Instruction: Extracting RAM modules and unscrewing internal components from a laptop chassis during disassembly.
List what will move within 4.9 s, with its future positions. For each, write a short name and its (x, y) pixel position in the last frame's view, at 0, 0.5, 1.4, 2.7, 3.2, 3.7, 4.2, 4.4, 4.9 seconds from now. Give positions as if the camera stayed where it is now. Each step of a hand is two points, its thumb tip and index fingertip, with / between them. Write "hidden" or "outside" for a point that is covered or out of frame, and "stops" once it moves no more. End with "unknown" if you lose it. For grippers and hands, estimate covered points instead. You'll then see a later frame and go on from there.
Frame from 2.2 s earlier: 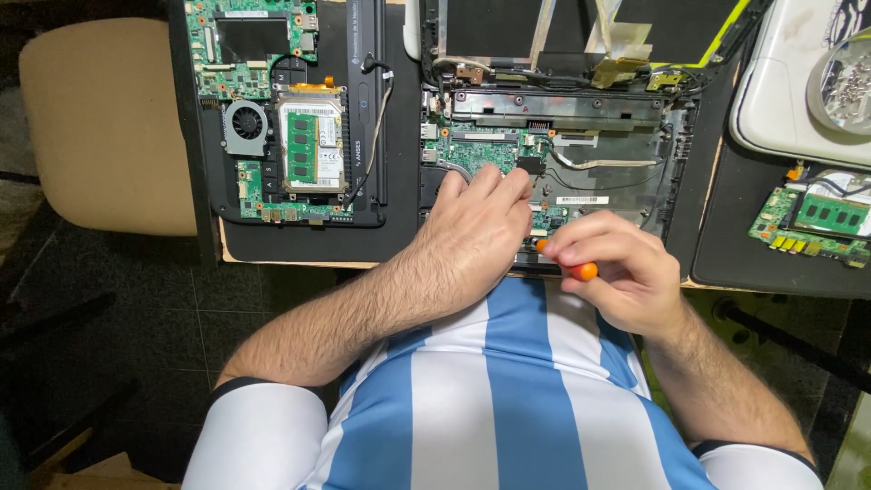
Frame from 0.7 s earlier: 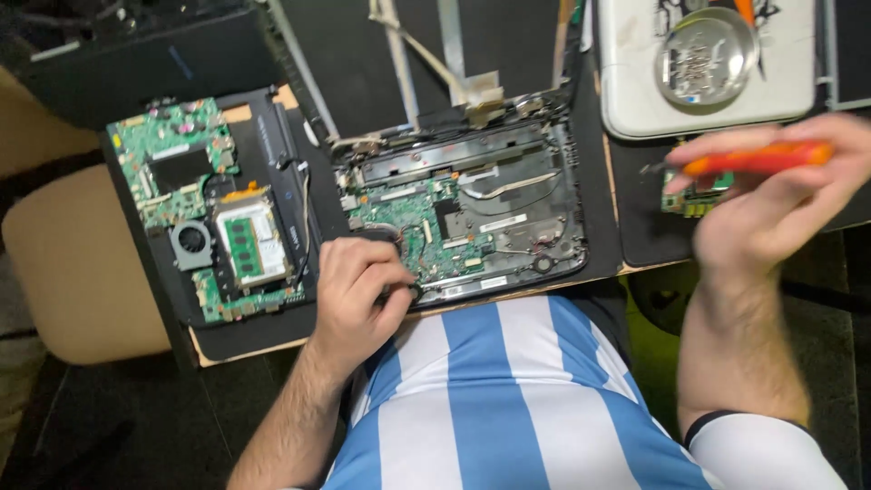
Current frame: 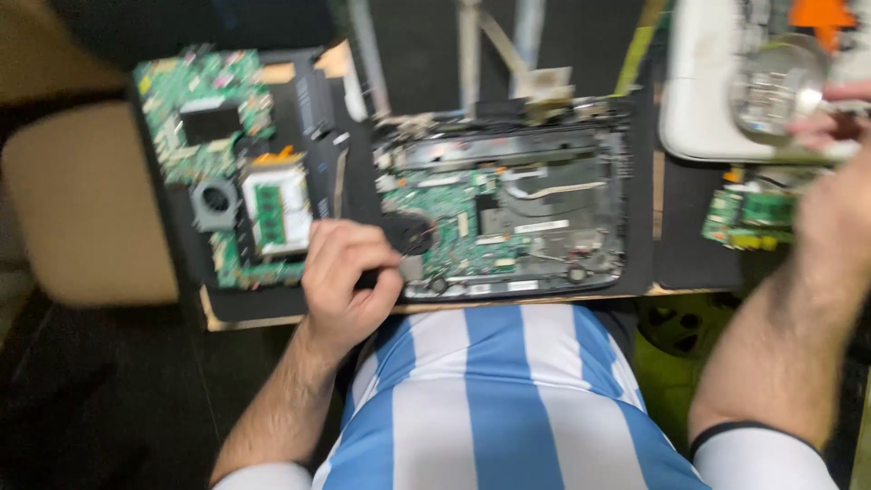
orange-red screwdriver: (663, 200) (458, 256) (452, 262) (425, 282) (422, 288) (432, 277) (426, 278) (430, 276) (431, 273)
left hand: (387, 251)/(394, 260) (398, 286)/(383, 280) (419, 302)/(401, 285) stops
right hand: outside/(833, 96) (447, 270)/(436, 224) (437, 269)/(435, 243) (430, 286)/(400, 251) (438, 281)/(416, 289) (443, 300)/(428, 257) (427, 294)/(419, 274) (437, 293)/(415, 252) (425, 291)/(413, 265)

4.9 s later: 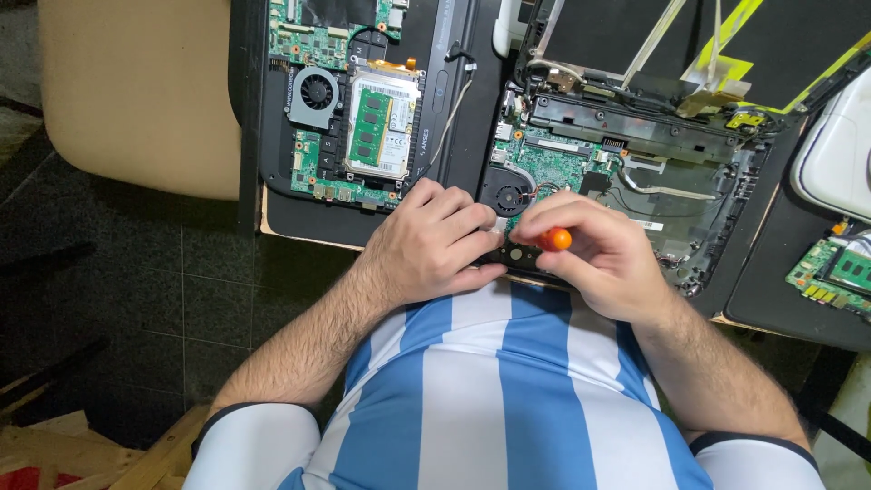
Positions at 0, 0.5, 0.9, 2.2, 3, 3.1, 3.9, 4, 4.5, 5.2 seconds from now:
orange-red screwdriver: (547, 238) (559, 231) (578, 229) outside (686, 244) (694, 241) (808, 192) (784, 185) (757, 192) (777, 217)
green motherboard with curved fan cutout: (555, 171) (555, 171) (555, 171) (555, 171) (565, 197) (565, 197) (611, 183) (605, 187) (599, 215) (587, 210)
left hand: (511, 263)/(491, 242) (512, 265)/(491, 242) (513, 267)/(495, 242) (519, 241)/(510, 228) (518, 237)/(511, 223) (518, 238)/(511, 222) (545, 252)/(534, 223) (543, 254)/(533, 227) (563, 292)/(541, 262) (514, 280)/(509, 253)
right hand: (537, 255)/(526, 225) (563, 247)/(537, 214) (593, 241)/(563, 211) (824, 249)/(835, 263) (621, 249)/(668, 237) (624, 252)/(677, 243) (691, 207)/(763, 206) (678, 209)/(747, 205) (666, 226)/(719, 220) (657, 233)/(727, 238)

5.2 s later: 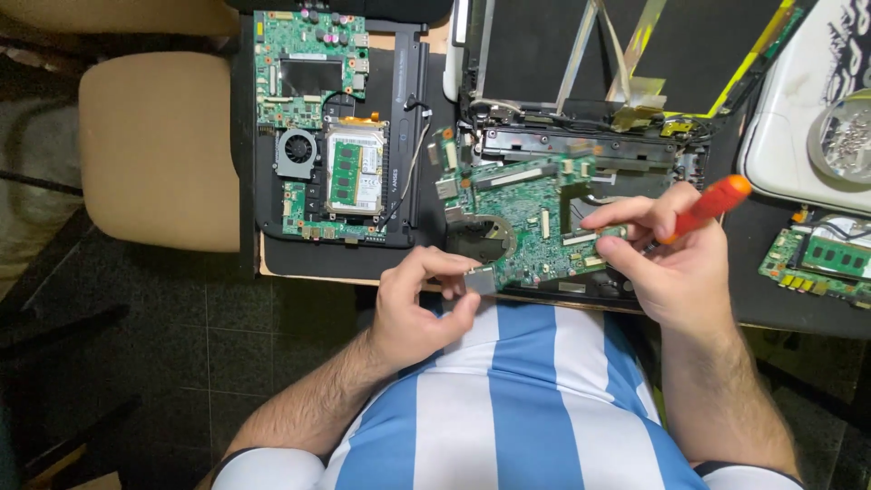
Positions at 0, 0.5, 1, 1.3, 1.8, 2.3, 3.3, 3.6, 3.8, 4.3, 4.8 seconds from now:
orange-red screwdriver: (701, 211) (720, 259) (799, 304) (802, 304) (804, 307) outside outside outside outside outside (726, 261)
green motherboard with curved fan cutout: (533, 223) (549, 227) (630, 240) (641, 238) (642, 243) outside outside outside outside outside outside
round metal dish of screws: (847, 139) (847, 139) (847, 139) (847, 139) (847, 139) (847, 139) (811, 120) (810, 127) stops
left hand: (477, 294)/(466, 268) (494, 275)/(494, 255) (568, 282)/(568, 264) (584, 279)/(588, 259) (590, 278)/(594, 262) (770, 233)/(792, 214) (731, 136)/(756, 150) (726, 142)/(757, 154) (729, 143)/(761, 156) (731, 133)/(738, 137) (449, 254)/(436, 264)
right hand: (603, 238)/(661, 235) (628, 276)/(688, 275) (701, 308)/(760, 320) (712, 309)/(766, 319) (701, 311)/(764, 320) outside outside outside outside outside (675, 248)/(680, 245)

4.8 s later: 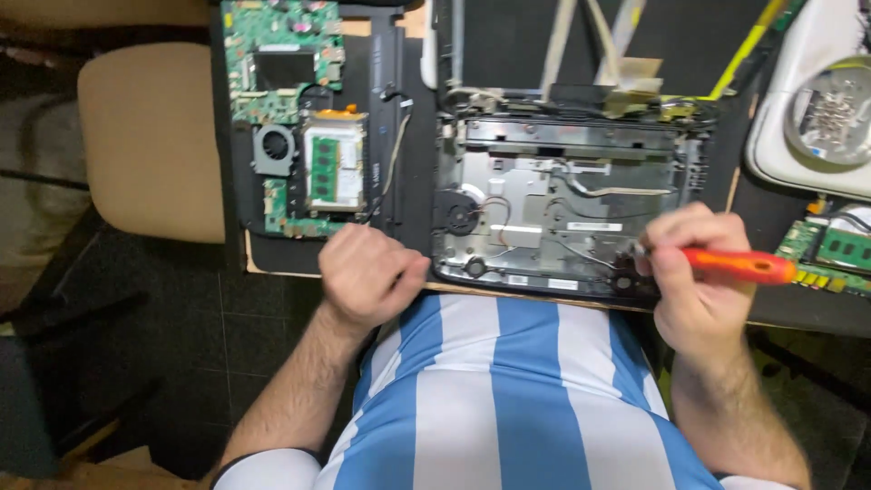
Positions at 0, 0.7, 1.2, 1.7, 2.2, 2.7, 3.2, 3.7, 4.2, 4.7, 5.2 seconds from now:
orange-red screwdriver: (721, 264) (544, 118) (568, 156) (553, 170) (574, 173) (556, 166) (561, 158) (555, 157) (554, 162) (560, 143) (583, 139)
left hand: (424, 257)/(415, 265) (458, 240)/(445, 215) (474, 245)/(456, 208) (471, 245)/(451, 218) (467, 241)/(446, 230) (464, 239)/(446, 232) (464, 241)/(446, 235) (463, 242)/(446, 235) (459, 240)/(444, 238) stops
right hand: (666, 249)/(673, 245) (524, 140)/(545, 77) (553, 182)/(582, 125) (537, 188)/(567, 152) (571, 182)/(558, 175) (567, 171)/(557, 155) (582, 150)/(549, 138) (574, 153)/(538, 146) (566, 173)/(543, 137) (550, 160)/(549, 136) (610, 129)/(583, 110)

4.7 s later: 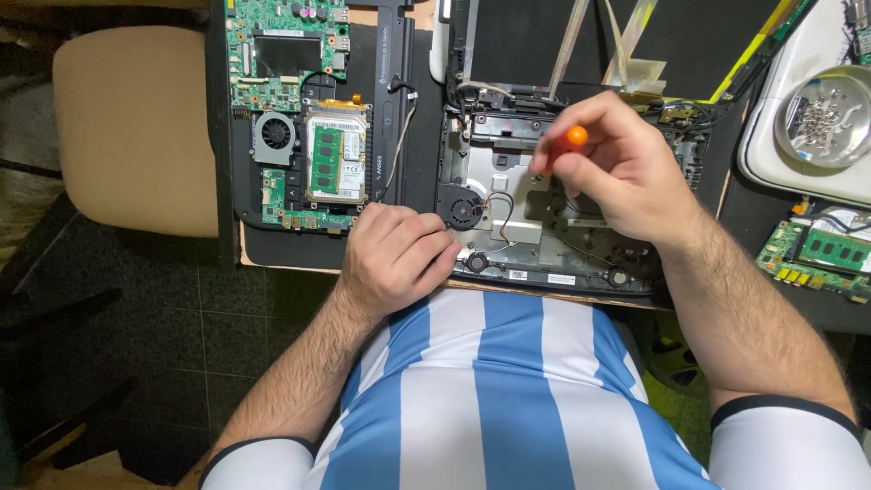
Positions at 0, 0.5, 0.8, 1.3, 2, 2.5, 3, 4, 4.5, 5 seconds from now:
orange-red screwdriver: (568, 143) (592, 139) (796, 153) outside (493, 142) (477, 151) (468, 164) stops
left hand: (460, 239)/(448, 240) (460, 240)/(449, 240) (461, 242)/(450, 244) (457, 242)/(446, 244) (475, 276)/(466, 231) (484, 274)/(466, 225) (486, 272)/(470, 223) (482, 263)/(467, 223) stops
right hand: (557, 159)/(557, 135) (621, 130)/(592, 111) (766, 159)/(794, 128) outside (478, 172)/(473, 106) (466, 172)/(466, 122) (464, 173)/(453, 142) (470, 165)/(460, 151) (464, 174)/(457, 159) (473, 155)/(440, 160)

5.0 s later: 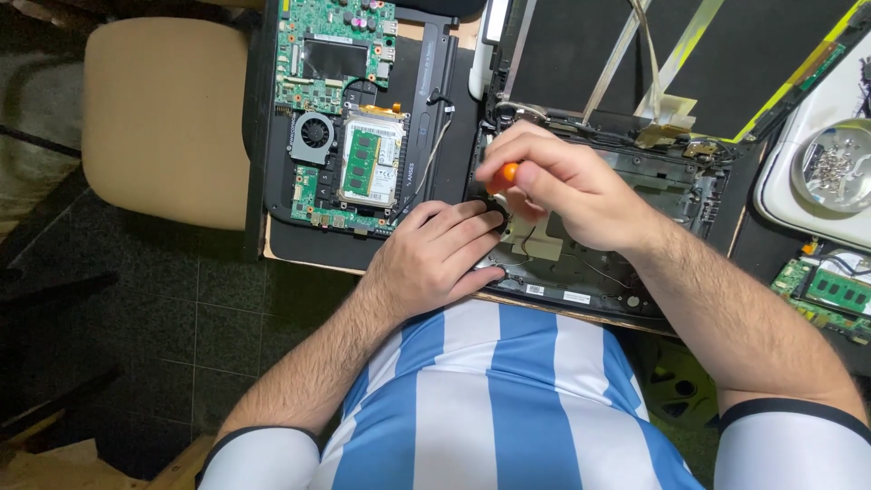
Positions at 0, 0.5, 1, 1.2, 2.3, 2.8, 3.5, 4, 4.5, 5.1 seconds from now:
orange-red screwdriver: (505, 176) (515, 173) (513, 180) (515, 175) (511, 175) (513, 171) (521, 161) (519, 162) (518, 167) (526, 164)
right hand: (517, 171)/(482, 172) (521, 177)/(500, 157) (512, 186)/(496, 173) (525, 177)/(491, 153) (526, 167)/(483, 160) (498, 203)/(485, 150) (510, 172)/(489, 152) (509, 171)/(491, 153) (506, 177)/(488, 159) (516, 174)/(496, 154)

